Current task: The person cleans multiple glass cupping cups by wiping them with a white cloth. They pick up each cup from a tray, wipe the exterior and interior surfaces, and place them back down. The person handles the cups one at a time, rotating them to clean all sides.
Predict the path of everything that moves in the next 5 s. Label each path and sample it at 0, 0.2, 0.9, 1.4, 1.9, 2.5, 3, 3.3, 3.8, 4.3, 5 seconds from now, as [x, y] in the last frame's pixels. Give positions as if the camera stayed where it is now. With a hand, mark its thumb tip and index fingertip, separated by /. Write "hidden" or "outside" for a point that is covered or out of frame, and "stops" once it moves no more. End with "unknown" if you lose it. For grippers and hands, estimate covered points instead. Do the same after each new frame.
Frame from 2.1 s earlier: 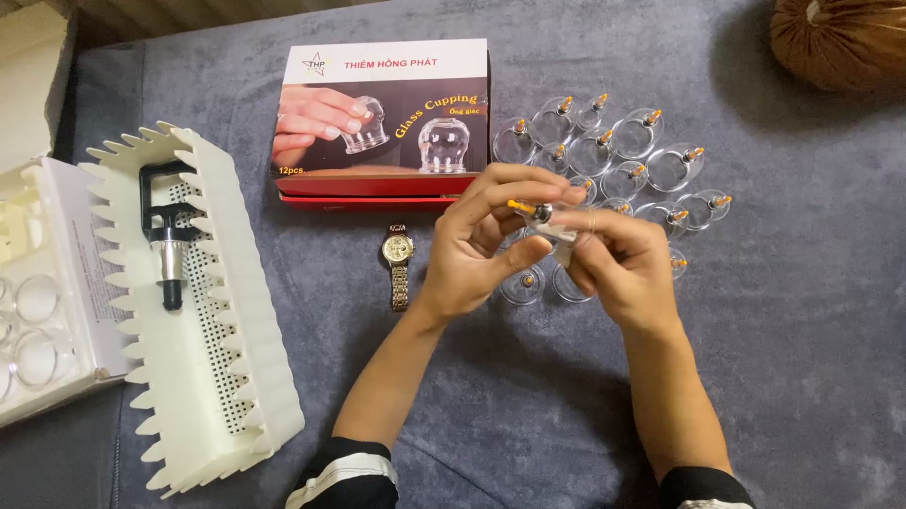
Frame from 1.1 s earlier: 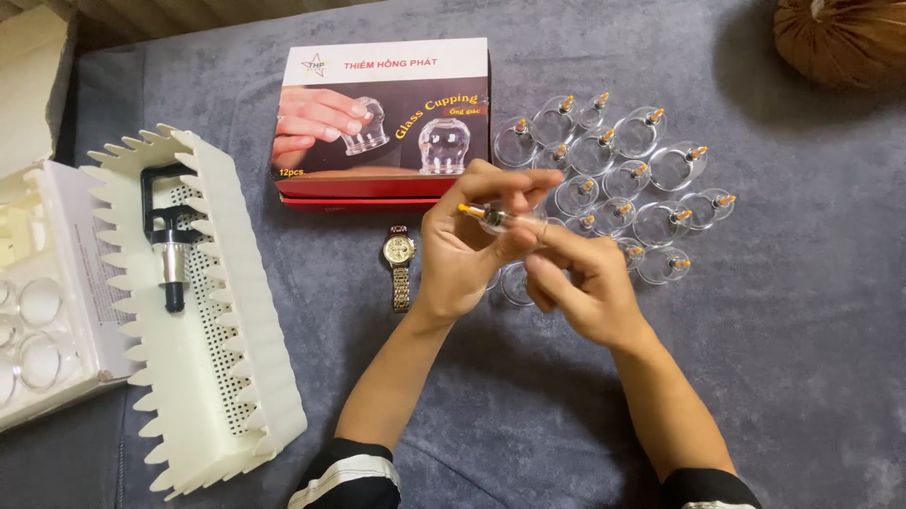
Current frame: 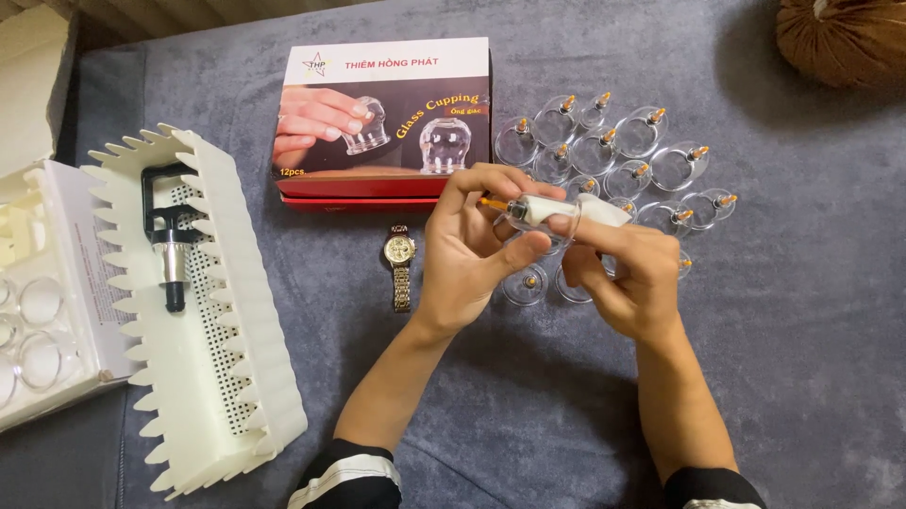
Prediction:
small clear cupping cup with orange valve: [545, 213] [542, 211] [564, 209] [566, 213] [550, 196] [567, 217] [559, 219] [560, 222] [560, 220] [550, 223] [566, 230]
white wiping cloth: [583, 211] [586, 210] [571, 205] [556, 215] [542, 198] [561, 224] [553, 225] [563, 228] [563, 229] [547, 223] [565, 237]
left hand: [547, 240]/[514, 194] [544, 233]/[510, 191] [559, 232]/[535, 198] [557, 234]/[539, 197] [541, 218]/[521, 176] [556, 231]/[547, 198] [556, 247]/[544, 185] [554, 243]/[537, 197] [558, 240]/[542, 190] [548, 244]/[531, 188] [566, 246]/[573, 219]
right hand: [569, 245]/[556, 220] [573, 228]/[553, 211] [571, 247]/[551, 211] [590, 246]/[559, 211] [563, 228]/[555, 189] [581, 236]/[557, 219] [570, 229]/[555, 222] [579, 230]/[549, 209] [586, 255]/[555, 219] [561, 255]/[554, 216] [572, 253]/[559, 230]

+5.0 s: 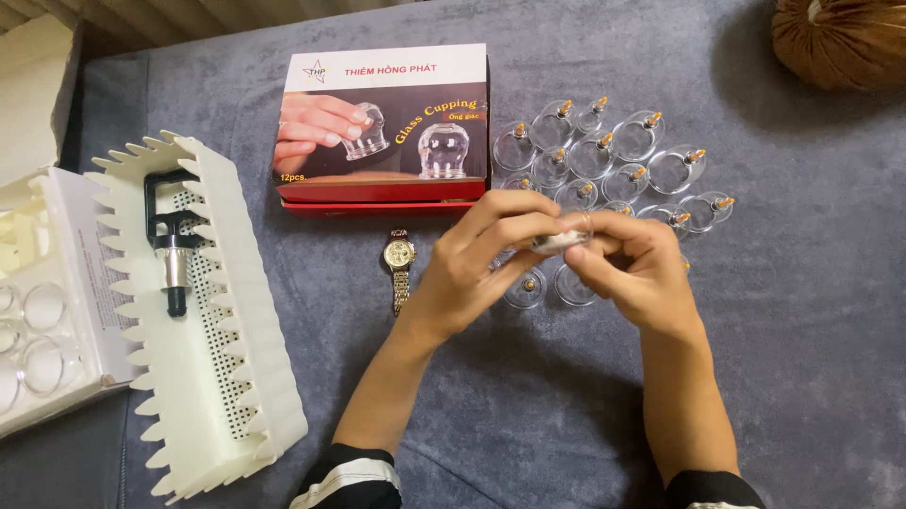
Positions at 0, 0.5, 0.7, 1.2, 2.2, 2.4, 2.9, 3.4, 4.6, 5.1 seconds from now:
small clear cupping cup with orange valve: [562, 233] [563, 225] [567, 224] [547, 218] [556, 224] [551, 220] [500, 188] [636, 216] [699, 249] [699, 249]
white wiping cloth: [562, 240] [594, 210] [601, 201] [586, 209] [586, 210] [598, 209] [779, 182] outside hidden hidden
left hand: [561, 249]/[567, 222] [557, 245]/[557, 209] [552, 244]/[562, 206] [549, 239]/[542, 191] [559, 249]/[561, 201] [552, 240]/[556, 199] [507, 196]/[513, 175] [656, 226]/[688, 204] [558, 281]/[564, 265] [210, 397]/[203, 375]
right hand: [568, 256]/[556, 233] [562, 236]/[554, 219] [571, 244]/[554, 224] [564, 236]/[549, 205] [561, 236]/[560, 224] [563, 231]/[580, 212] [778, 192]/[779, 193] outside unknown

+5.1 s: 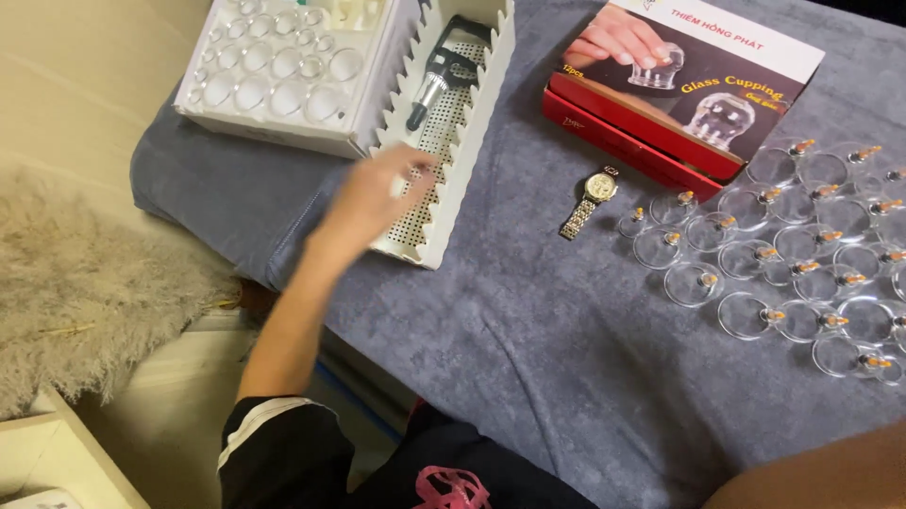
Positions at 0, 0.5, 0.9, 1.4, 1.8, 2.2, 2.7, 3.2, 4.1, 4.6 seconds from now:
white wiping cloth: hidden hidden hidden outside outside outside [844, 196] [827, 207] [829, 212] [857, 209]
large clear cupping cup with orange valve: [326, 106] [323, 105] [320, 106] [364, 49] [799, 205] [871, 220] [832, 170] [864, 193] [852, 186] [845, 177]
left hand: [430, 181]/[437, 163] [334, 115]/[326, 120] [324, 115]/[325, 133] [352, 61]/[364, 60] [790, 210]/[800, 140] [863, 235]/[876, 172] [825, 150]/[847, 128] [833, 219]/[886, 142] [840, 229]/[887, 145] [836, 205]/[879, 133]

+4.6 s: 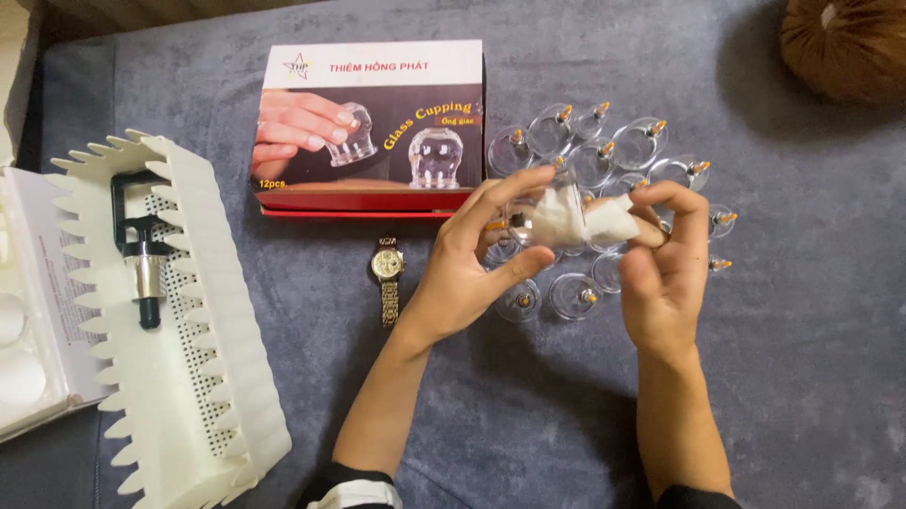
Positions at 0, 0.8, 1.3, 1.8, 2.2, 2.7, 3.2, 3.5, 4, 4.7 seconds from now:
white wiping cloth: [580, 219] [717, 191] [623, 213] [631, 207] [644, 201] [615, 213] [678, 186] [559, 229] [567, 248] [599, 220]
large clear cupping cup with orange valve: [549, 213] [550, 244] [606, 303] [622, 320] [606, 283] [579, 259] [556, 232] [550, 218] [556, 231] [594, 208]
left hand: [556, 257]/[545, 166] [552, 288]/[550, 192] [592, 360]/[616, 260] [605, 370]/[635, 276] [593, 341]/[609, 238] [578, 307]/[579, 218] [557, 272]/[554, 197] [543, 250]/[530, 182] [546, 270]/[542, 192] [560, 259]/[533, 167]
right hand: [631, 249]/[646, 196] [737, 184]/[754, 196] [643, 213]/[644, 205] [662, 204]/[675, 216] [691, 202]/[694, 202] [675, 214]/[669, 211] [722, 227]/[741, 213] [598, 254]/[602, 250] [569, 299]/[550, 242] [611, 229]/[590, 225]

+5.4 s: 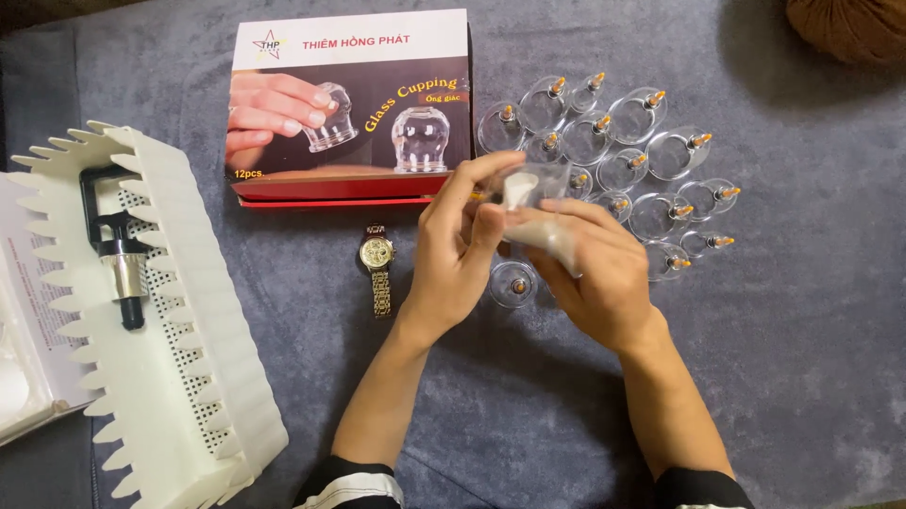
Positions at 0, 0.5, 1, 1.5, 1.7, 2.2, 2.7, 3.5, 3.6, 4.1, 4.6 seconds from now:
white wiping cloth: [541, 223] [593, 223] [652, 187] [546, 199] [540, 196] [578, 218] [563, 213] [655, 231] [656, 218] [645, 249] [609, 281]
large clear cupping cup with orange valve: [535, 202] [553, 220] [489, 203] [525, 222] [513, 219] [546, 228] [549, 220] [609, 247] [615, 250] [588, 252] [546, 257]
left hand: [497, 211]/[519, 154] [582, 286]/[570, 172] [498, 238]/[489, 148] [559, 253]/[535, 168] [533, 254]/[526, 167] [585, 268]/[545, 170] [584, 248]/[529, 168] [592, 259]/[591, 253] [609, 254]/[632, 255] [601, 302]/[564, 191] [511, 292]/[528, 175]
right hand: [517, 236]/[515, 225] [612, 218]/[568, 202] [700, 168]/[676, 192] [582, 315]/[549, 176] [563, 342]/[523, 200] [551, 271]/[575, 163] [570, 248]/[625, 171] [670, 245]/[601, 207] [687, 208]/[626, 210] [668, 271]/[617, 222] [613, 293]/[555, 206]

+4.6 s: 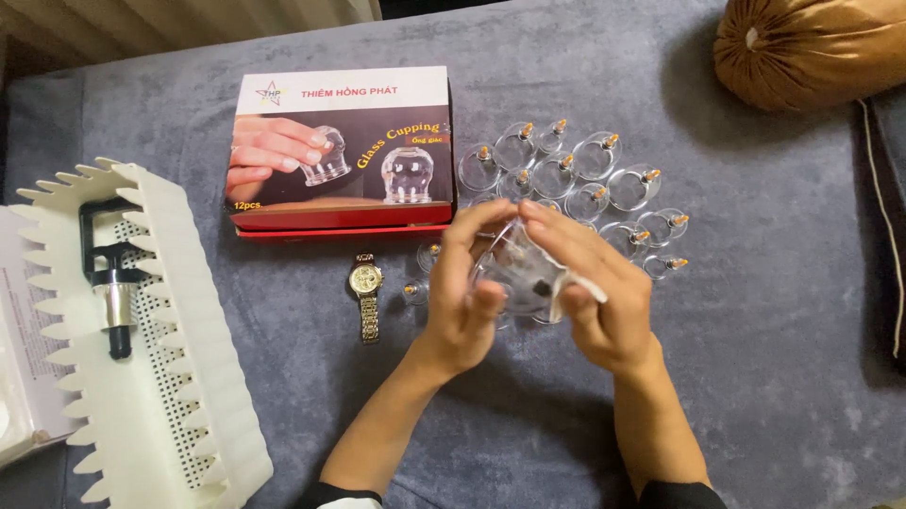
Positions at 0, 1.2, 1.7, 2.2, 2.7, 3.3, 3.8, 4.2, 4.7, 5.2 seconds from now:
white wiping cloth: [573, 287] [495, 218] [486, 269] [531, 223] [518, 235] [511, 256] [530, 210] [541, 240] [501, 238] [526, 212]
large clear cupping cup with orange valve: [520, 269] [481, 227] [473, 233] [507, 263] [503, 239] [492, 221] [514, 251] [521, 258] [485, 238] [507, 258]
left hand: [490, 297]/[503, 201] [459, 251]/[457, 180] [416, 224]/[473, 183] [448, 247]/[508, 209] [503, 253]/[521, 202] [438, 222]/[464, 181] [456, 243]/[508, 193] [522, 278]/[528, 217] [480, 242]/[478, 194] [452, 234]/[494, 205]
right hand: [576, 295]/[526, 226] [495, 262]/[476, 257] [479, 265]/[480, 279] [549, 242]/[536, 230] [548, 257]/[517, 234] [503, 260]/[505, 263] [540, 238]/[534, 218] [543, 235]/[529, 231] [504, 247]/[491, 245] [528, 229]/[534, 224]

